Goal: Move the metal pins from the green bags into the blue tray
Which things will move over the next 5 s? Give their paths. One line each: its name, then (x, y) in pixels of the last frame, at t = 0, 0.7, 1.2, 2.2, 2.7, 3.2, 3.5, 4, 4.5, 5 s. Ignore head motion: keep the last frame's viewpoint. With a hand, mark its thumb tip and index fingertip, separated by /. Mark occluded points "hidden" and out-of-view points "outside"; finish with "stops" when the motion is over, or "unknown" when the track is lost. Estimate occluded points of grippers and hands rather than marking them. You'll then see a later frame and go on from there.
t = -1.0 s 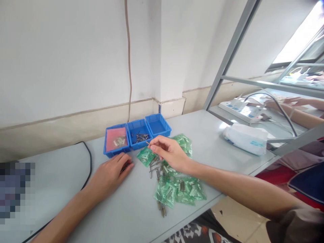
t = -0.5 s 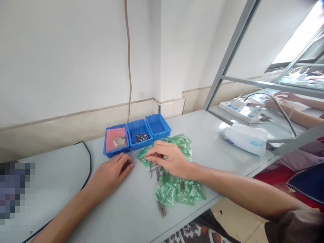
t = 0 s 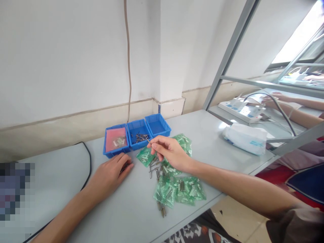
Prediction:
small metal pin: (149, 142) (150, 150) (150, 143) hidden hidden hidden hidden hidden hidden hidden
small metal pin: hidden hidden hidden hidden hidden hidden (149, 165) (152, 152) (155, 147) (156, 149)
right hand: (152, 144)/(151, 149) (149, 152)/(153, 150) (150, 147)/(153, 147) (153, 149)/(147, 140) (149, 163)/(155, 161) (151, 166)/(153, 169) (149, 161)/(151, 164) (155, 147)/(148, 151) (151, 149)/(149, 151) (151, 151)/(150, 156)

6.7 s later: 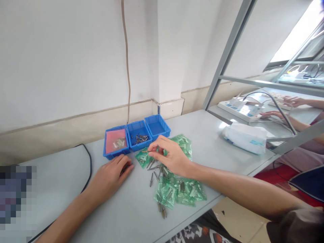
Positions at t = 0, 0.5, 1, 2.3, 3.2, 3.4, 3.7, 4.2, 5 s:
small metal pin: (149, 151) (149, 148) (148, 146) (147, 147) (147, 144) (148, 143) hidden hidden hidden
right hand: (150, 153)/(150, 153) (153, 149)/(150, 152) (155, 147)/(150, 150) (153, 149)/(151, 150) (155, 148)/(149, 150) (154, 147)/(148, 148) (155, 146)/(148, 140) (151, 155)/(145, 139) (150, 163)/(156, 163)

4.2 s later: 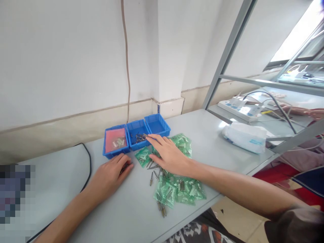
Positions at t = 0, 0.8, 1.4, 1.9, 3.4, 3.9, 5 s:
small metal pin: (154, 167) (154, 167) hidden hidden hidden hidden (149, 151)
right hand: (151, 154)/(144, 138) (150, 162)/(156, 162) (151, 162)/(155, 163) (153, 160)/(156, 162) (156, 152)/(157, 155) (158, 150)/(159, 151) (152, 151)/(147, 150)

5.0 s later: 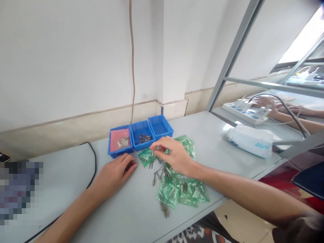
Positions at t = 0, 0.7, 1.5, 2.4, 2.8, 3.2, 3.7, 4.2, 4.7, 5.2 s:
small metal pin: (153, 151) (157, 141) (152, 147) (158, 141) (154, 143) (152, 145) (154, 146) (153, 141) stops
right hand: (156, 151)/(151, 151) (157, 144)/(154, 148) (157, 146)/(158, 150) (161, 137)/(163, 147) (157, 144)/(161, 145) (158, 145)/(155, 145) (158, 142)/(154, 147) (159, 140)/(155, 142) stops

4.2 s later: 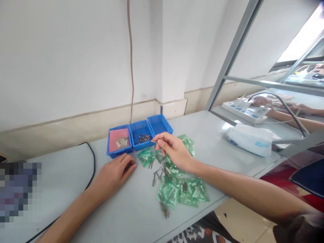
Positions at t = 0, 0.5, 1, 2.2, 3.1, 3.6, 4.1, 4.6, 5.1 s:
right hand: (159, 140)/(154, 142) (158, 141)/(154, 142) (157, 141)/(153, 141) (158, 143)/(157, 143) (154, 156)/(148, 139) (155, 168)/(149, 169) (155, 164)/(156, 168) stops

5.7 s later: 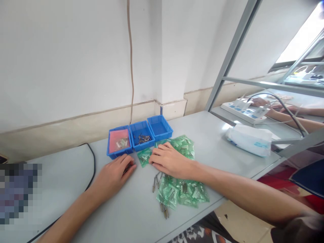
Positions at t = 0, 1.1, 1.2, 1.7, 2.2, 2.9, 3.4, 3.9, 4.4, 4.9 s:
right hand: (154, 163)/(153, 165) (153, 164)/(157, 162) (154, 164)/(157, 163) (154, 162)/(158, 162) (153, 164)/(159, 161) (154, 163)/(160, 162) (152, 164)/(158, 163) (152, 170)/(157, 165) (154, 164)/(158, 165) (153, 164)/(151, 165)

